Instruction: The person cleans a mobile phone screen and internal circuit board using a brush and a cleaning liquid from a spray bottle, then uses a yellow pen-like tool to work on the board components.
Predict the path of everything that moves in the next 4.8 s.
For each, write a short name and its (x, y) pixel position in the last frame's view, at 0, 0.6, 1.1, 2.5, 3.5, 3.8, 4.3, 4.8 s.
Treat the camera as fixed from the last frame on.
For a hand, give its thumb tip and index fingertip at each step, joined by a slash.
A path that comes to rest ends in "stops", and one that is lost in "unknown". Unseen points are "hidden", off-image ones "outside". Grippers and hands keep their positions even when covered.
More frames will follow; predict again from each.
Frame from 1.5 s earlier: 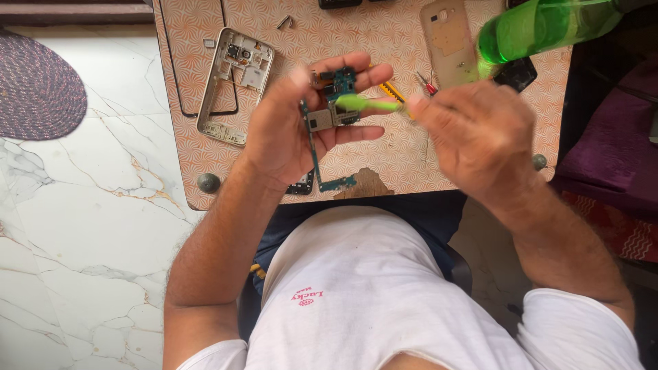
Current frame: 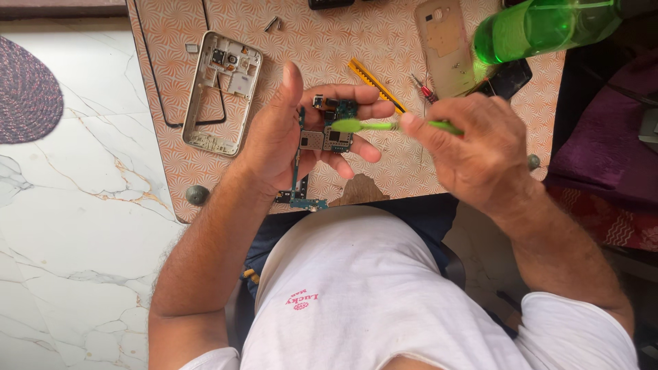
green toothbrush: (397, 125) (415, 120) (409, 106) (395, 115) (390, 110) (399, 103) (406, 105) (394, 114)
left hand: (277, 55)/(371, 93) (288, 65)/(376, 97) (276, 59)/(375, 95) (267, 62)/(377, 93) (273, 68)/(376, 93) (265, 68)/(371, 91) stops
right hand: (427, 123)/(407, 116) (444, 118)/(426, 112) (431, 114)/(412, 103) (422, 114)/(404, 106) (423, 112)/(409, 106) (421, 104)/(406, 95) (432, 105)/(413, 102) (428, 111)/(409, 102)

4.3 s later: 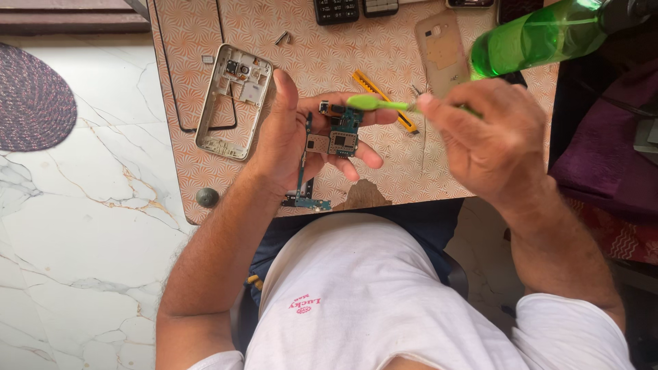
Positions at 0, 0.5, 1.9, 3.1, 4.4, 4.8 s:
phone circuit board: (331, 141) (335, 136) (334, 145) (334, 131) (310, 94) (314, 70)
green toothbrush: (411, 107) (401, 114) (403, 115) (362, 141) (388, 141) (390, 121)
left hand: (270, 66)/(376, 96) (274, 69)/(377, 97) (267, 64)/(385, 100) (259, 62)/(382, 92) (239, 45)/(316, 65) (295, 75)/(349, 49)
right hand: (435, 108)/(418, 105) (432, 113)/(414, 105) (423, 109)/(400, 107) (400, 133)/(376, 130) (347, 173)/(341, 169) (347, 155)/(343, 151)

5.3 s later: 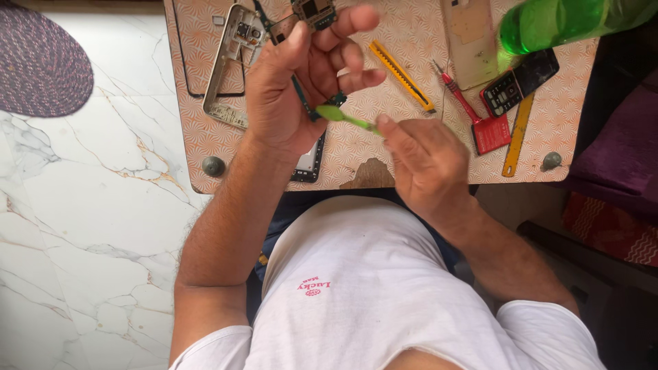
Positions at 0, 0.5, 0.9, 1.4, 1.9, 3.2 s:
phone circuit board: (303, 21) (285, 12) (282, 3) outside outside outside
green toothbrush: (372, 127) (368, 128) (368, 125) (396, 99) (402, 97) (387, 106)
left hand: (297, 31)/(343, 19) (280, 27)/outside (274, 21)/outside outside outside outside
right hand: (391, 139)/(383, 117) (390, 134)/(385, 111) (390, 131)/(383, 108) (414, 109)/(414, 107) (416, 110)/(415, 107) (413, 111)/(417, 101)

